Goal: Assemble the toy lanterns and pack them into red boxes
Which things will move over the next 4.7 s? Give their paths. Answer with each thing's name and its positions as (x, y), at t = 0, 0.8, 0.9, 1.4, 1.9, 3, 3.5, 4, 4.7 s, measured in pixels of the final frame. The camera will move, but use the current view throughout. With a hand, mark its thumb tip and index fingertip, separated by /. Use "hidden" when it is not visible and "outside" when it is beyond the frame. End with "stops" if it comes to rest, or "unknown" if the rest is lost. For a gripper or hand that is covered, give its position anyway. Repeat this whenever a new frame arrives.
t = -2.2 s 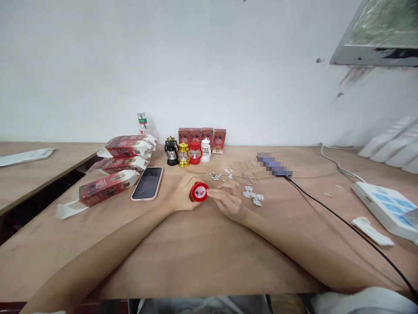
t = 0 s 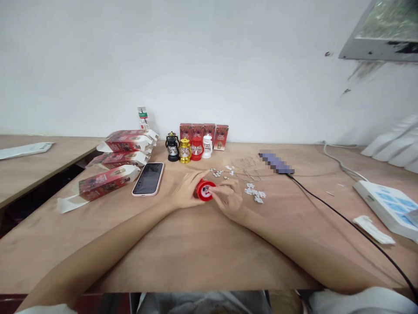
red toy lantern: (205, 190) (201, 182) (201, 182) (202, 183) (204, 185) (205, 186) (203, 182) stops
silver button battery: hidden hidden hidden (223, 177) (209, 186) (207, 185) hidden hidden hidden
left hand: (208, 201)/(211, 172) (204, 193)/(205, 168) (204, 193)/(205, 168) (204, 193)/(205, 171) (205, 196)/(206, 173) (207, 196)/(208, 173) (205, 192)/(204, 170) stops
right hand: (213, 189)/(211, 190) (232, 182)/(223, 177) (232, 183)/(224, 179) (229, 182)/(221, 179) (215, 187)/(214, 189) (214, 190)/(206, 186) (219, 187)/(215, 176) (246, 190)/(239, 189) (221, 202)/(215, 202)

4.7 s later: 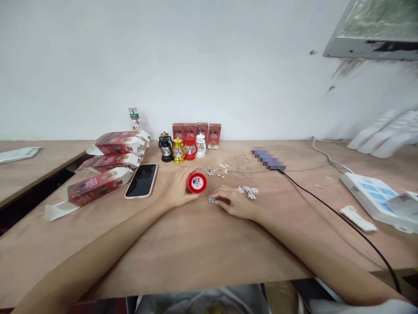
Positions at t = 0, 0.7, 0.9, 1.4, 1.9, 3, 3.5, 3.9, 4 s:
red toy lantern: (197, 182) (202, 191) (203, 193) (203, 193) (203, 193) (204, 197) (205, 202) (203, 198) (204, 198)
left hand: (199, 192)/(200, 169) (205, 200)/(205, 176) (205, 202)/(205, 179) (206, 202)/(206, 181) (206, 202)/(207, 182) (207, 207)/(208, 187) (206, 204)/(210, 192) (207, 207)/(206, 183) (208, 205)/(208, 184)
right hand: (215, 200)/(209, 201) (208, 199)/(209, 203) (209, 199)/(209, 203) (210, 200)/(208, 204) (210, 200)/(209, 203) (208, 203)/(211, 196) (203, 208)/(211, 199) (202, 214)/(203, 201) (202, 209)/(203, 201)

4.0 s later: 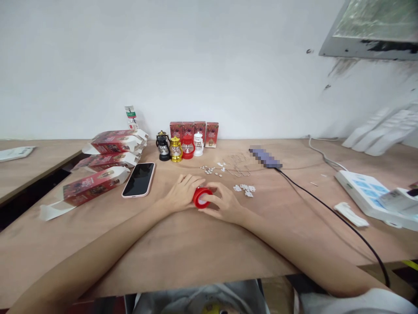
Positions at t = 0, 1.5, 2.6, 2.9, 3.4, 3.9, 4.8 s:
red toy lantern: (202, 196) (203, 189) (205, 190) (206, 189) (201, 189) (190, 182) (193, 177)
left hand: (205, 203)/(205, 183) (128, 169)/(132, 187) (125, 168)/(133, 176) (125, 169)/(131, 182) (166, 195)/(170, 179) (202, 191)/(195, 169) (199, 187)/(194, 166)
right hand: (200, 207)/(200, 199) (211, 202)/(206, 201) (213, 200)/(206, 199) (212, 200)/(206, 199) (209, 204)/(206, 205) (210, 182)/(211, 178) (224, 162)/(222, 165)

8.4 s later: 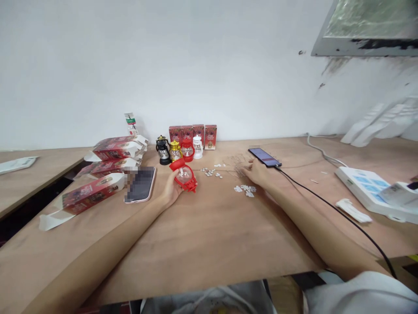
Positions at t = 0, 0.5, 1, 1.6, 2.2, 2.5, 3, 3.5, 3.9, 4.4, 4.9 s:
red toy lantern: (184, 175) (184, 178) (185, 178) (182, 174) (185, 172) (185, 173) (191, 177) (195, 183) stops
thin wire lantern handle: hidden (247, 167) (251, 163) (218, 180) (219, 182) (220, 184) (221, 186) (214, 186) (214, 186) (214, 186) hidden
left hand: (179, 168)/(188, 168) (182, 171)/(183, 170) (183, 170)/(182, 169) (175, 165)/(175, 165) (180, 168)/(179, 166) (180, 168)/(179, 167) (189, 175)/(184, 172) (194, 182)/(189, 175) stops
right hand: (241, 169)/(248, 164) (251, 170)/(250, 165) (253, 164)/(251, 160) (223, 173)/(221, 177) (204, 205)/(200, 193) (209, 221)/(196, 199) (211, 191)/(211, 174) (208, 194)/(208, 176) (208, 194)/(209, 176) (209, 195)/(209, 179) (207, 196)/(208, 180)

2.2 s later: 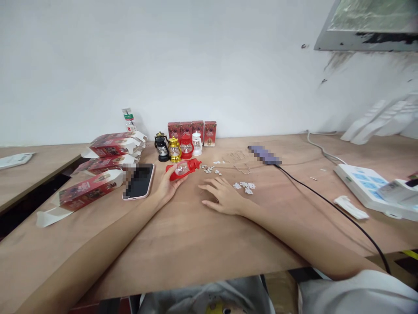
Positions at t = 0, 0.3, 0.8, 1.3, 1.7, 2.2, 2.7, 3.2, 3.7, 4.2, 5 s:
red toy lantern: (184, 169) (184, 169) (189, 174) (194, 180) (194, 179) (195, 180) (194, 180) (193, 179) (193, 178) (201, 179) (201, 181)
left hand: (178, 165)/(178, 163) (178, 164)/(178, 163) (188, 172)/(182, 169) (192, 179)/(188, 172) (193, 178)/(188, 173) (193, 178)/(188, 173) (191, 178)/(188, 172) (188, 177)/(187, 173) (189, 179)/(186, 171) (203, 192)/(199, 176) (138, 175)/(130, 158)
right hand: (203, 202)/(199, 190) (207, 217)/(195, 196) (209, 188)/(210, 171) (207, 190)/(207, 173) (207, 191)/(208, 173) (207, 192)/(208, 175) (206, 193)/(207, 177) (206, 193)/(208, 178) (208, 188)/(207, 176) (220, 182)/(207, 168) (208, 194)/(197, 182)

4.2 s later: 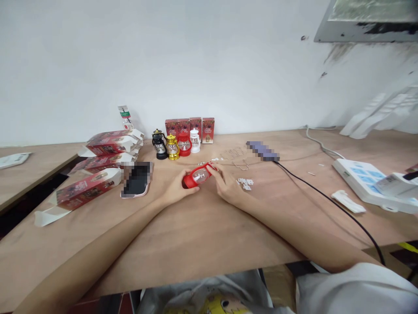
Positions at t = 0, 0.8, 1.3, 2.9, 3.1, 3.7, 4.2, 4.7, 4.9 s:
red cardboard box with white flaps: (84, 188) (84, 188) (84, 188) (121, 158) (160, 178) (166, 188) (164, 197) (167, 198) (168, 199)
left hand: (200, 189)/(196, 174) (135, 174)/(126, 157) (191, 206)/(198, 195) (138, 172)/(125, 154) (169, 186)/(166, 171) (174, 196)/(181, 185) (174, 209)/(170, 190) (174, 208)/(186, 193) (176, 205)/(190, 197)
right hand: (218, 179)/(204, 166) (206, 191)/(194, 180) (212, 185)/(205, 184) (204, 200)/(196, 198) (202, 200)/(192, 193) (198, 210)/(191, 206) (202, 205)/(190, 201) (200, 201)/(195, 196) (200, 197)/(194, 194)

